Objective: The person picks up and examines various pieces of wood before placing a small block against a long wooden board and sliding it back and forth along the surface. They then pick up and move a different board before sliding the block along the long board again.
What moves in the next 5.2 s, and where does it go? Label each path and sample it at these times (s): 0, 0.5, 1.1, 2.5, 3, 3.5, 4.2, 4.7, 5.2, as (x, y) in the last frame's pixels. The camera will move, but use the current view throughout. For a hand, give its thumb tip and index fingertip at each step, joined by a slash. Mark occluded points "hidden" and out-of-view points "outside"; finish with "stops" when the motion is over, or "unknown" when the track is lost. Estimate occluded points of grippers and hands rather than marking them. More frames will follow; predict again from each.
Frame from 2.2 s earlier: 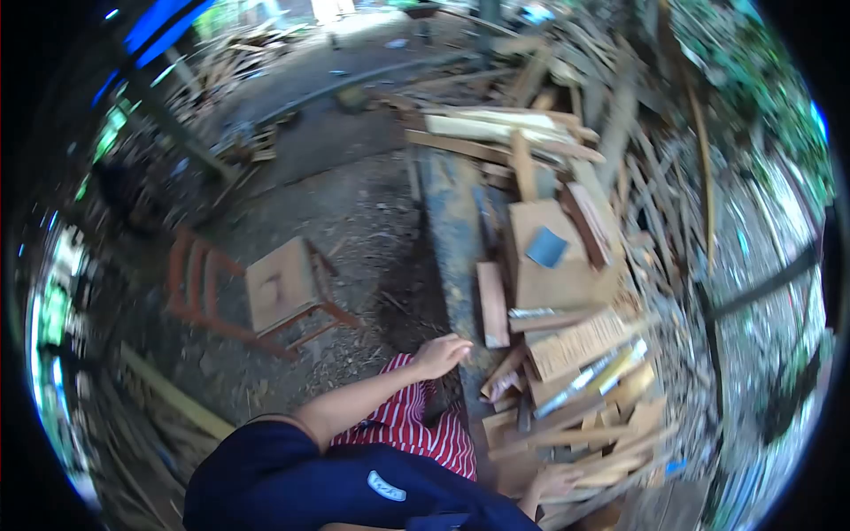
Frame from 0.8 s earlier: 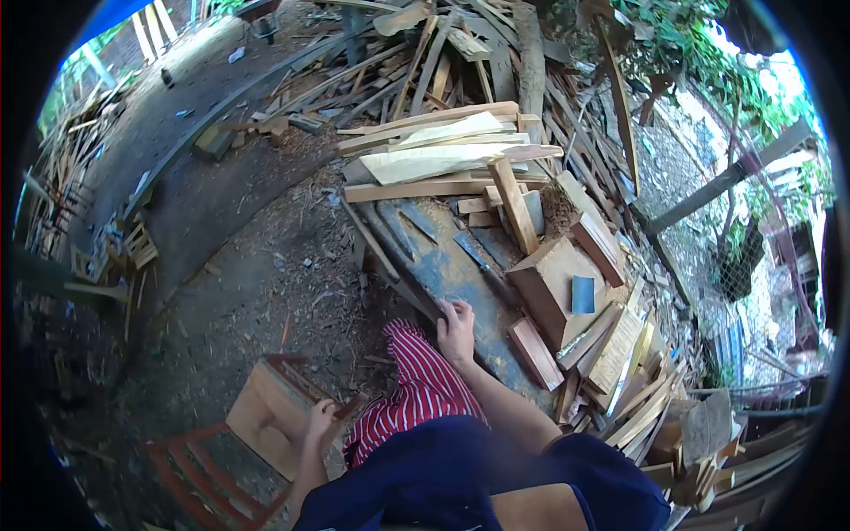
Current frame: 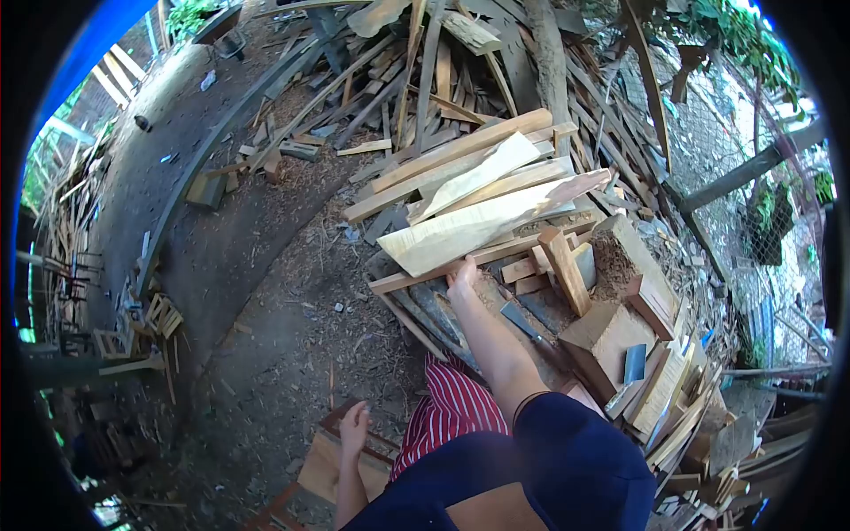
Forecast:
long light wooden board: (481, 258) (469, 262) (363, 485) (589, 496) (592, 470) (540, 415) (558, 429) stops
left hand: (364, 412)/(364, 404) (368, 426)/(368, 423) (401, 449)/(386, 429) (590, 474)/(584, 472) (565, 442)/(567, 434) (561, 433)/(541, 425) (568, 467)/(561, 459) (566, 480)/(559, 473) (564, 477)/(560, 470)
right hand: (471, 252)/(469, 262) (439, 269)/(428, 270) (338, 502)/(323, 492) (612, 518)/(623, 500) (612, 509)/(621, 492) (573, 453)/(574, 436) (581, 457)/(581, 436) (574, 448)/(574, 437) (577, 450)/(576, 436)

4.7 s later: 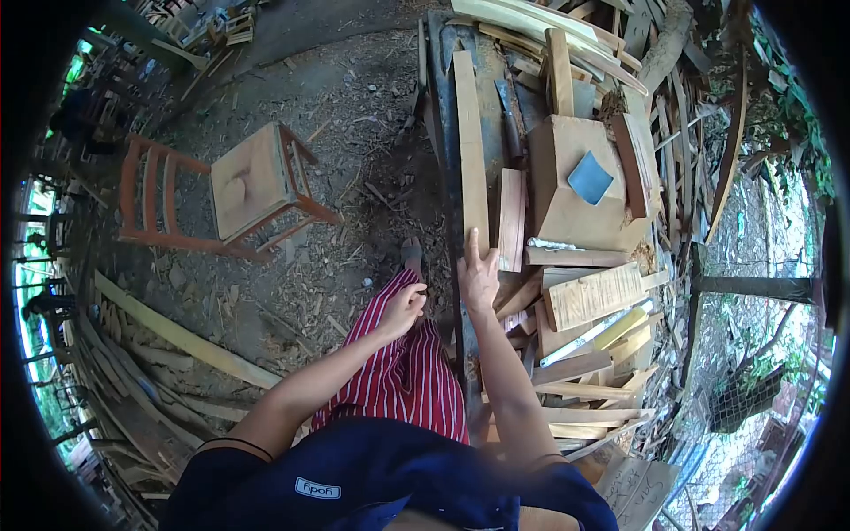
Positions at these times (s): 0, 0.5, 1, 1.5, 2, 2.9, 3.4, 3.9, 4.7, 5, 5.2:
long light wooden board: (473, 157) (473, 160) (472, 155) (472, 129) (470, 158) stops
small reddish wooden block: (511, 220) (511, 220) (511, 220) (511, 220) (511, 220) (511, 220) (511, 220) (511, 220) (510, 211) (491, 208) (483, 203)
left hand: (424, 297)/(424, 287) (426, 289)/(428, 281) (454, 256)/(455, 245) (472, 212)/(460, 185) (468, 239)/(456, 212) (466, 239)/(459, 203) (473, 226)/(460, 181) (481, 198)/(460, 160) (471, 207)/(452, 167) (472, 248)/(447, 208) (475, 258)/(446, 223)
right hand: (465, 259)/(476, 229) (465, 270)/(478, 238) (467, 266)/(476, 237) (469, 237)/(472, 211) (470, 276)/(469, 245) (472, 276)/(471, 244) (472, 274)/(473, 238) (469, 270)/(471, 237) (498, 230)/(517, 197) (479, 225)/(498, 193) (476, 213)/(488, 183)

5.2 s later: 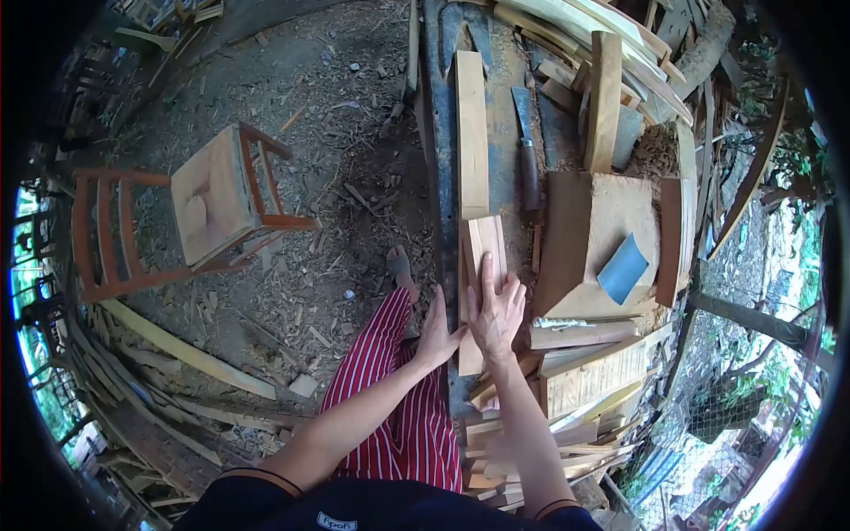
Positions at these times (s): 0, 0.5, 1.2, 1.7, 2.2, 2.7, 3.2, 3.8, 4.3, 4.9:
long light wooden board: (473, 199) (479, 211) (477, 214) (458, 182) (466, 120) (469, 218) (470, 236) (475, 204) stops
small reddish wooden block: (483, 269) (471, 99) (479, 282) (471, 107) (520, 239) (514, 269) stops
left hand: (468, 329)/(436, 284) (467, 329)/(437, 286) (464, 351)/(436, 298) (452, 330)/(438, 293) (477, 214)/(447, 163) (465, 335)/(446, 310) (460, 344)/(454, 335) (467, 307)/(461, 301) (471, 314)/(465, 308) (476, 309)/(461, 273)
right hand: (474, 289)/(493, 256) (457, 104)/(461, 68) (462, 298)/(471, 260) (456, 113)/(457, 72) (500, 245)/(525, 210) (464, 354)/(481, 331) (466, 378)/(486, 354) (471, 344)/(494, 320) stops

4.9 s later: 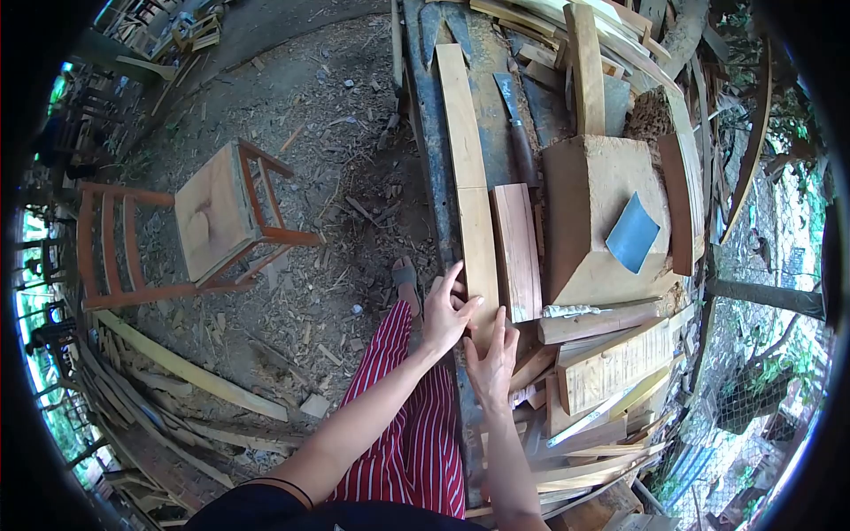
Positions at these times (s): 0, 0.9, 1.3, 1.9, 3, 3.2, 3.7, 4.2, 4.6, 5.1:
long light wooden board: (473, 191) (471, 192) (471, 193) (470, 196) (464, 160) (468, 164) (475, 177) (470, 181) (474, 199) (474, 224)
small reddish wooden block: (517, 252) (517, 252) (517, 252) (517, 252) (483, 226) (482, 222) (462, 64) (483, 251) (454, 94) (471, 136)
left hand: (479, 298)/(461, 261) (475, 296)/(459, 252) (470, 291)/(458, 253) (468, 287)/(455, 247) stops
right hand: (471, 340)/(505, 308) (470, 341)/(502, 308) (469, 340)/(500, 307) (492, 329)/(510, 297) (469, 259)/(484, 216) (467, 251)/(480, 209) (446, 71)/(456, 39) (470, 279)/(475, 238) (441, 114)/(442, 74) (456, 150)/(455, 114)

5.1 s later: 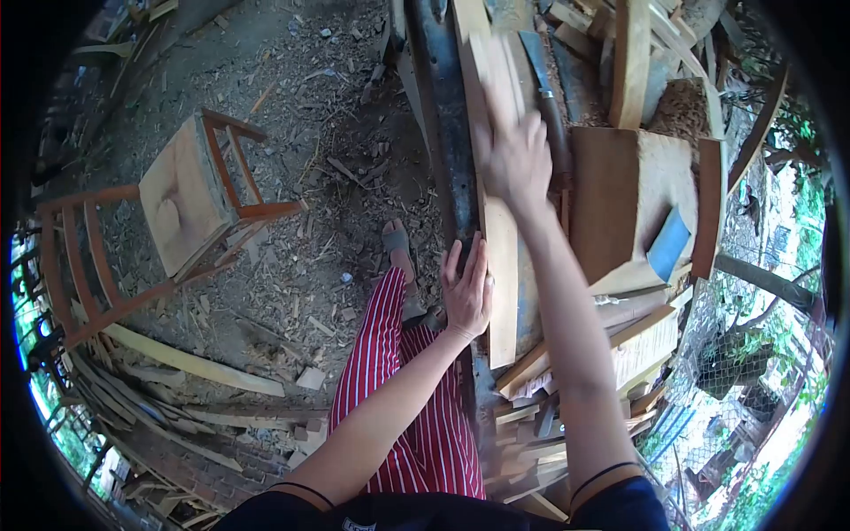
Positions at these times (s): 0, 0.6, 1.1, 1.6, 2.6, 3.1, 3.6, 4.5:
long light wooden board: (497, 210) (491, 199) (494, 141) (477, 142) (440, 235) (461, 201) (471, 205) (482, 200)
small reddish wooden block: (501, 109) (505, 315) (505, 249) (545, 268) (532, 286) (533, 289) (541, 332) (547, 344)
left hand: (489, 277)/(483, 242) (480, 210)/(477, 174) (465, 194)/(456, 162) (478, 106)/(499, 113) (475, 218)/(441, 206) (501, 174)/(450, 140) (508, 170)/(442, 130) (515, 171)/(450, 133)
right hand: (483, 126)/(486, 82) (492, 347)/(506, 316) (491, 285)/(504, 240) (517, 295)/(563, 269) (512, 317)/(546, 288) (516, 316)/(552, 287) (521, 369)/(562, 343) (529, 384)/(571, 358)

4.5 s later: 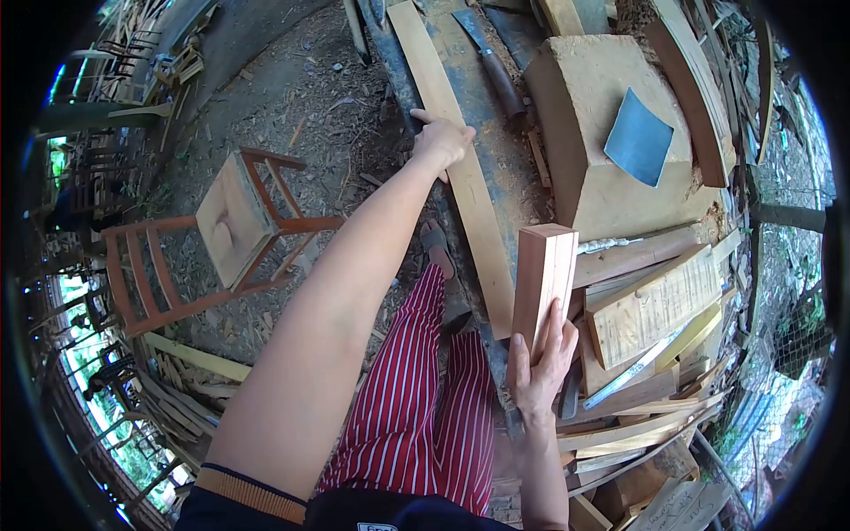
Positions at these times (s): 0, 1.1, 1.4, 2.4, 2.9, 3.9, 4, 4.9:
long light wooden board: (462, 167) (466, 138) (466, 138) (441, 79) (469, 158) (464, 144) (465, 144) (468, 150)
small reddish wooden block: (542, 295) (496, 254) (498, 214) (530, 211) stops
left hand: (473, 128)/(410, 114) (443, 250)/(434, 231) (442, 204)/(431, 178) (476, 168)/(449, 170) (482, 275)/(483, 254) (473, 245)/(470, 254) (472, 242)/(471, 254) (487, 256)/(472, 257)
right hand: (518, 338)/(559, 301) (474, 290)/(481, 246) (469, 243)/(469, 196) (468, 228)/(476, 182) (479, 327)/(491, 286) (475, 296)/(500, 255) (475, 295)/(498, 256) (516, 252)/(548, 210)

